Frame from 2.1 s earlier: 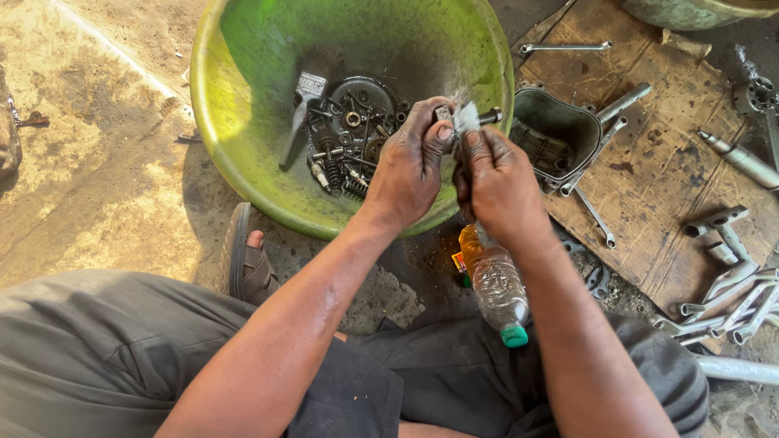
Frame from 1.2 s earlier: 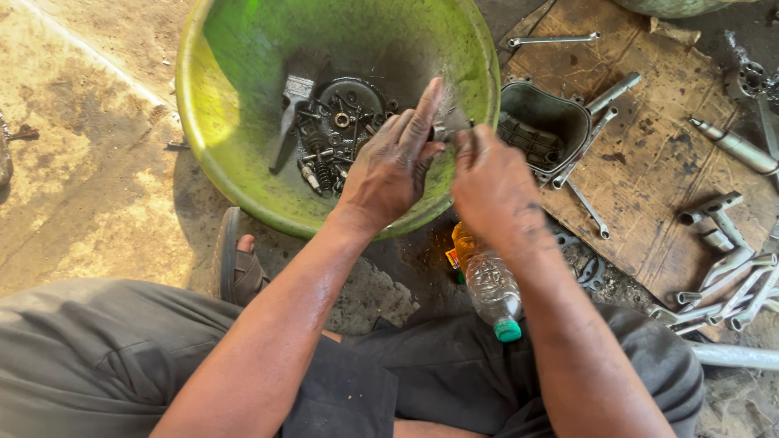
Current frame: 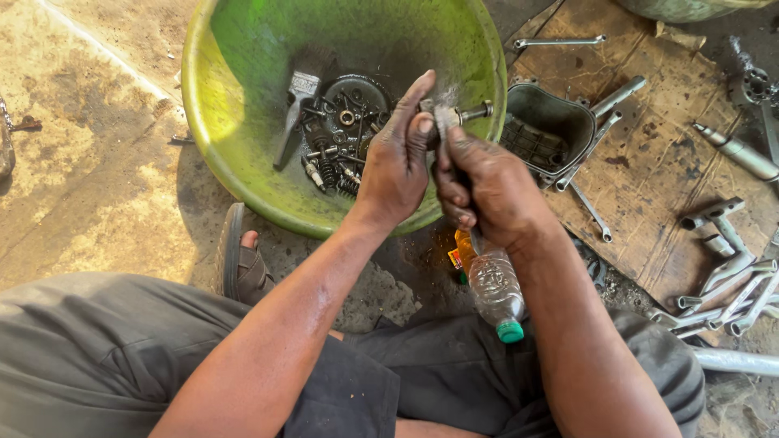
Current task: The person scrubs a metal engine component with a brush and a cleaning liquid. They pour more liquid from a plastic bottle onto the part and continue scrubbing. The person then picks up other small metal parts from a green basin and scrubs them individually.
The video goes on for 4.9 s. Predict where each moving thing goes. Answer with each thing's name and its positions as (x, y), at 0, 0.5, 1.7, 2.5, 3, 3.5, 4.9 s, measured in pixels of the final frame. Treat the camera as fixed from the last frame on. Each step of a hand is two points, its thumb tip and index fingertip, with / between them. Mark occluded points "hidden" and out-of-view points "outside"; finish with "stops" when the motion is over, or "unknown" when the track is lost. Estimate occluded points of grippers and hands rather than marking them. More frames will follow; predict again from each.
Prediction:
metal engine tensioner with flange and rod: (453, 116) (434, 106) (441, 120) (442, 119) (438, 116) (438, 114) (450, 106)
flat steel scraper blade: (447, 128) (458, 116) (448, 119) (459, 113) (459, 115) (448, 126) (463, 119)
left hand: (423, 125)/(427, 81) (399, 97)/(424, 93) (410, 100)/(432, 127) (411, 104)/(421, 149) (405, 104)/(429, 143) (410, 102)/(422, 148) (433, 120)/(428, 112)
right hand: (457, 129)/(448, 165) (459, 129)/(462, 136) (446, 134)/(447, 135) (465, 122)/(469, 134) (464, 124)/(463, 132) (452, 130)/(462, 145) (461, 128)/(474, 133)

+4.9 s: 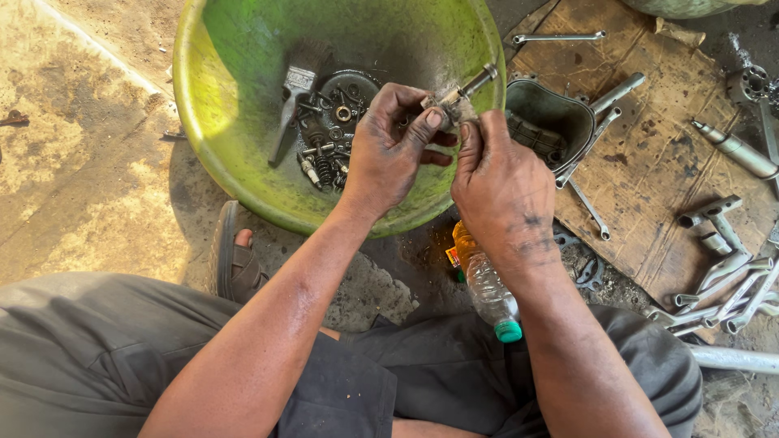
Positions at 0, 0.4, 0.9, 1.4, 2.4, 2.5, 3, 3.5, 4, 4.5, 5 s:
metal engine tensioner with flange and rod: (453, 101) (450, 104) (453, 125) (456, 135) (459, 151) (470, 165) (447, 139) (450, 150) (452, 150) (441, 134) (412, 120)
flat steel scraper blade: (466, 114) (464, 114) (463, 126) (493, 231) (507, 130) (526, 126) (532, 111) (508, 138) (513, 124) (503, 140) (460, 127)
left hand: (436, 115)/(431, 107) (444, 127)/(432, 107) (448, 135)/(448, 116) (444, 143)/(444, 135) (452, 148)/(452, 142) (453, 145)/(457, 143) (426, 115)/(435, 114) (443, 137)/(448, 136) (426, 122)/(438, 120) (419, 104)/(445, 117) (377, 74)/(424, 105)
right hand: (465, 124)/(478, 129) (464, 126)/(478, 135) (465, 135)/(463, 152) (479, 132)/(460, 162) (481, 152)/(481, 145) (480, 130)/(488, 131) (474, 145)/(473, 132) (456, 161)/(467, 154) (473, 158)/(483, 153) (467, 128)/(461, 135) (466, 150)/(456, 121)

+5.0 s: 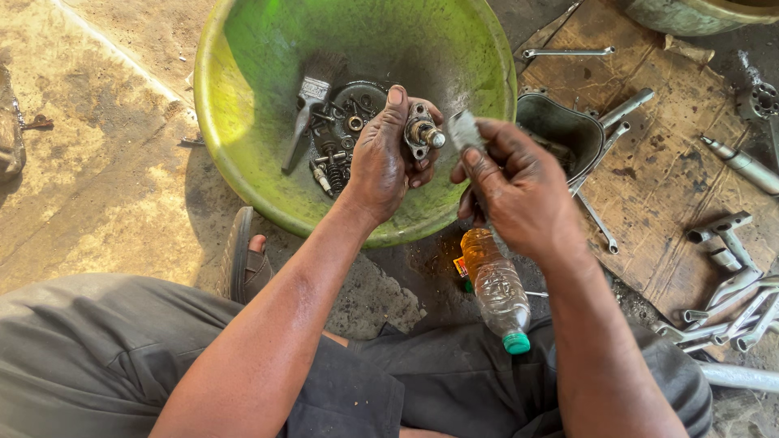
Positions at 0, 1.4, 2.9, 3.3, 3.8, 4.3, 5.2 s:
metal engine tensioner with flange and rod: (424, 134) (439, 154) (436, 153) (440, 163) (420, 129) (435, 120) (450, 131)
flat steel scraper blade: (470, 141) hidden (480, 184) (501, 225) (512, 183) (526, 131) (475, 124)
left hand: (391, 90)/(435, 120) (422, 102)/(423, 156) (431, 112)/(417, 143) (427, 122)/(431, 146) (388, 95)/(414, 121) (410, 107)/(420, 121) (441, 132)/(441, 119)
right hand: (475, 163)/(465, 135) (459, 166)/(460, 142) (437, 175)/(441, 146) (486, 157)/(497, 163) (488, 210)/(498, 207) (531, 140)/(516, 138) (485, 143)/(487, 114)

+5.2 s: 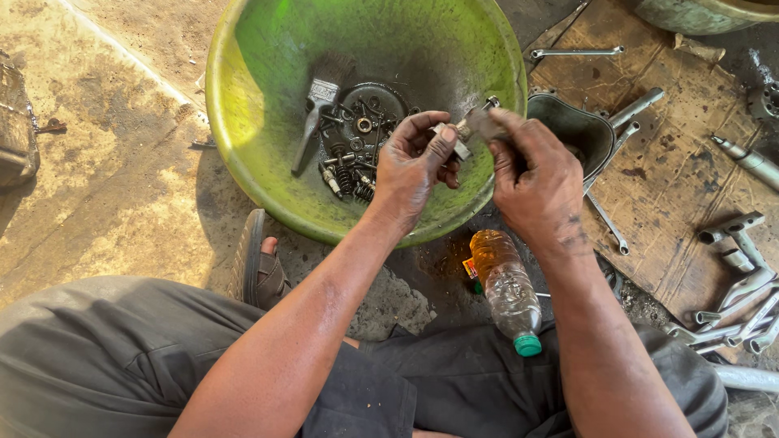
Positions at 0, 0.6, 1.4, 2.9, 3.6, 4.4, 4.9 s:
metal engine tensioner with flange and rod: (459, 133) (458, 134) (453, 129) (449, 151) (462, 175) (459, 159) (440, 136)
flat steel scraper blade: (484, 125) (480, 125) (477, 121) (475, 169) (494, 147) (462, 133) (467, 130)
left hand: (450, 133)/(449, 121) (445, 134)/(446, 123) (430, 122)/(449, 122) (445, 128)/(452, 138) (461, 155)/(464, 153) (435, 128)/(452, 149) (413, 117)/(441, 124)
right hand: (494, 145)/(497, 115) (483, 140)/(488, 113) (479, 140)/(484, 109) (462, 174)/(459, 144) (495, 148)/(498, 144) (476, 144)/(465, 113) (461, 146)/(468, 112)

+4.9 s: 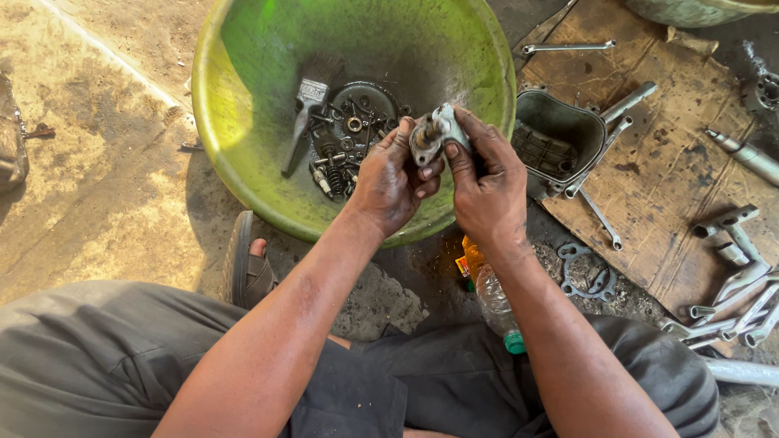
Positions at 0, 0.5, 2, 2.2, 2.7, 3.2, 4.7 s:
metal engine tensioner with flange and rod: (428, 135) (430, 116) (433, 134) (432, 133) (435, 136) (434, 131) (419, 122)
left hand: (402, 117)/(429, 123) (400, 114)/(424, 101) (452, 160)/(454, 137) (451, 159)/(453, 137) (451, 157)/(454, 130) (451, 157)/(455, 135) (424, 134)/(432, 115)
right hand: (449, 145)/(455, 110) (451, 165)/(467, 135) (463, 136)/(467, 111) (465, 141)/(467, 117) (467, 137)/(470, 113) (465, 131)/(467, 113) (452, 147)/(453, 123)

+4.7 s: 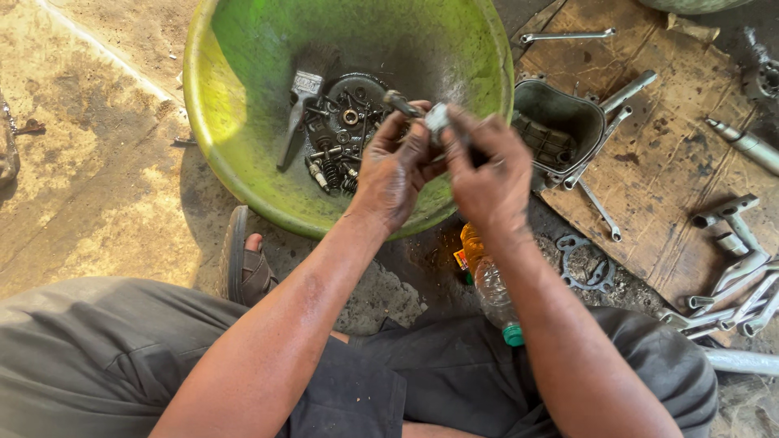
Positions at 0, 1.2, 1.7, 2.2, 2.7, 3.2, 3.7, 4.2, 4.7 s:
flat steel scraper blade: (439, 123) (440, 120) (458, 117) (443, 121) (429, 127) (430, 125) (433, 121) stops
left hand: (419, 126)/(427, 107) (403, 114)/(422, 101) (415, 119)/(428, 106) (413, 118)/(418, 105) (407, 114)/(408, 98) stops
right hand: (448, 139)/(449, 114) (440, 133)/(449, 109) (449, 130)/(462, 100) (439, 136)/(449, 106) (430, 146)/(437, 119) (430, 142)/(441, 120) (434, 140)/(442, 114) (436, 144)/(447, 119) (439, 129)/(447, 103)

